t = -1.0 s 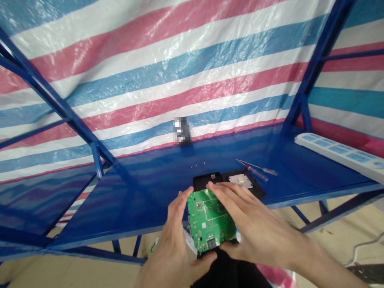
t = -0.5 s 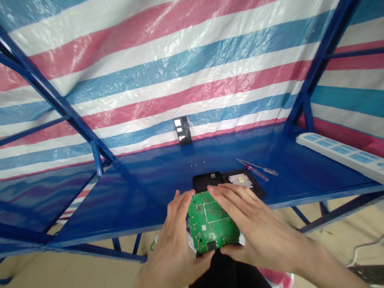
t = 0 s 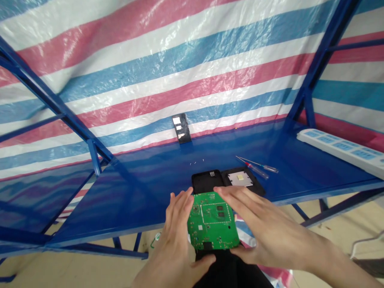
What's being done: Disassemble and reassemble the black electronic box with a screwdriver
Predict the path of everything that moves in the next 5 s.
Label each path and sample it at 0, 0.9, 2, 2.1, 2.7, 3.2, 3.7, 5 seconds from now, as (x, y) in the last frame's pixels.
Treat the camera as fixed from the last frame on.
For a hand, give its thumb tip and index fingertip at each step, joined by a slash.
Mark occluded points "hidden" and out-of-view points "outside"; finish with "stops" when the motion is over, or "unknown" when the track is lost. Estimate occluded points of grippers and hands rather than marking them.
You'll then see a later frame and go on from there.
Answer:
green circuit board: (213, 222) (209, 232) (206, 200) (209, 184) (207, 181) (206, 185) (206, 186) (209, 188)
black box shell: (207, 182) (207, 182) (207, 182) (207, 182) (208, 186) (207, 188) stops
left hand: (202, 243)/(194, 197) (206, 249)/(203, 200) (199, 245)/(180, 175) (206, 220)/(183, 171) (204, 206)/(194, 168) (205, 206)/(194, 170) (206, 209)/(195, 172) (206, 209)/(202, 178)
right hand: (236, 236)/(214, 193) (221, 266)/(202, 202) (229, 211)/(217, 167) (230, 194)/(220, 156) (228, 182)/(208, 161) (229, 185)/(206, 165) (225, 186)/(202, 167) (224, 192)/(213, 180)

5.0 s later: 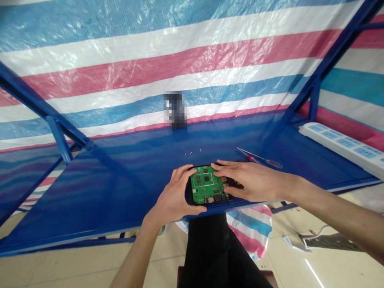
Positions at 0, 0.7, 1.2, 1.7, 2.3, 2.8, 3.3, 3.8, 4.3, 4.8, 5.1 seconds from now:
green circuit board: (209, 185) (208, 184) (209, 185) (207, 185) (183, 188) (157, 187) (157, 186) (157, 186) (157, 186) (171, 186) (198, 186)
black box shell: (207, 187) (208, 185) (207, 187) (207, 185) (182, 188) (156, 188) (157, 187) (157, 187) (157, 187) (172, 186) (199, 187)
black box cover with label: (235, 184) (235, 184) (235, 184) (235, 184) (253, 176) (255, 176) (264, 177) (275, 172) (231, 183) (229, 185) (225, 186)
left hand: (203, 206)/(199, 171) (201, 206)/(197, 168) (201, 207)/(195, 166) (199, 205)/(199, 183) (173, 205)/(175, 188) (147, 200)/(149, 183) (255, 198)/(251, 163) (256, 196)/(260, 151) (209, 207)/(205, 153) (168, 201)/(163, 164) (208, 209)/(198, 160)
right hand: (226, 189)/(212, 174) (210, 166)/(206, 164) (208, 163)/(209, 166) (210, 174)/(210, 179) (259, 178)/(255, 173) (261, 177)/(258, 175) (264, 180)/(254, 178) (271, 185)/(279, 163) (235, 214)/(228, 172) (233, 211)/(224, 170) (234, 213)/(220, 166)

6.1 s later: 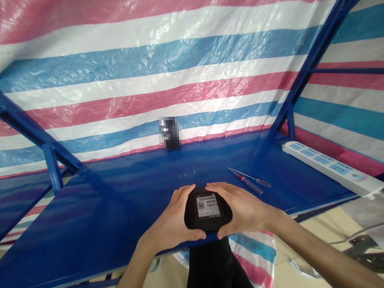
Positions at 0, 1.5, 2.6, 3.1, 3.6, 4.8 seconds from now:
red-collared screwdriver with clear handle: (246, 181) (246, 181) (246, 180) (212, 162) (210, 163) (232, 183)
small silver screw: (194, 171) (194, 171) (194, 171) (194, 171) (195, 172) (214, 191)
left hand: (201, 233)/(195, 186) (204, 228)/(196, 191) (195, 234)/(194, 194) (204, 246)/(198, 201) (207, 244)/(200, 200) (203, 236)/(197, 198)
right hand: (219, 240)/(205, 188) (214, 238)/(204, 188) (250, 183)/(253, 185) (214, 155)/(218, 158) (210, 157)/(216, 159) (237, 174)/(240, 176)

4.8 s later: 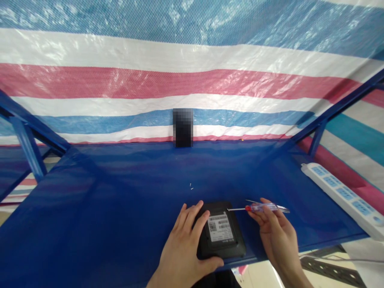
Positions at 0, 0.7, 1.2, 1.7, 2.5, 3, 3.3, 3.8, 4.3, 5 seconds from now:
red-collared screwdriver with clear handle: (253, 208) (254, 211) (263, 221) (218, 193) (221, 197) (277, 234) (272, 240) (270, 246) (276, 247) (211, 180)
small silver screw: (192, 189) (192, 189) (192, 189) (192, 189) (201, 196) (243, 232) (239, 239) (238, 240) hidden hidden
right hand: (264, 204)/(261, 200) (260, 212)/(263, 202) (265, 222)/(268, 208) (221, 196)/(224, 184) (226, 198)/(230, 185) (290, 231)/(288, 218) (283, 235)/(283, 223) (280, 244)/(282, 230) (281, 247)/(283, 226) (216, 176)/(220, 171)

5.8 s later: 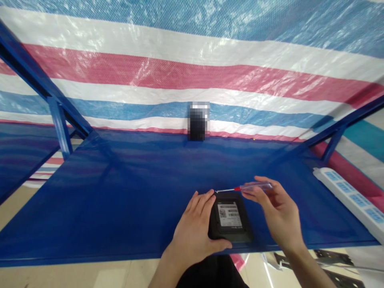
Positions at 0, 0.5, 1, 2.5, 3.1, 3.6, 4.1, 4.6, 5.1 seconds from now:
red-collared screwdriver with clear handle: (243, 188) (251, 217) (245, 222) (249, 242) (250, 239) stops
small silver screw: (216, 192) (222, 224) (219, 224) (220, 225) (220, 225) hidden hidden hidden hidden
left hand: (229, 248)/(218, 198) (229, 246)/(217, 197) (230, 246)/(219, 199) (216, 228)/(220, 216) (215, 225)/(220, 225) (217, 227)/(221, 227) (220, 228)/(221, 228) (225, 233)/(223, 229) (225, 231)/(223, 227)
right hand: (254, 183)/(254, 179) (258, 213)/(258, 204) (252, 223)/(253, 212) (256, 252)/(257, 242) (257, 246)/(259, 236) (256, 243)/(259, 233) (256, 243)/(259, 235) (255, 245)/(259, 237) (259, 246)/(263, 238)

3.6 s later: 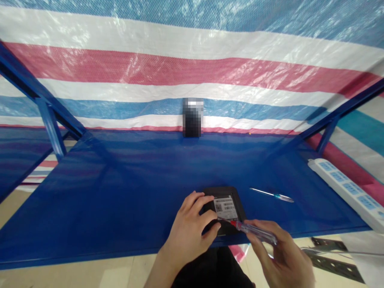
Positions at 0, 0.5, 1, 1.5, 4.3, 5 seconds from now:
left hand: (213, 221)/(217, 220) (216, 221)/(216, 221) (220, 225)/(218, 222) (220, 223)/(218, 220) unknown

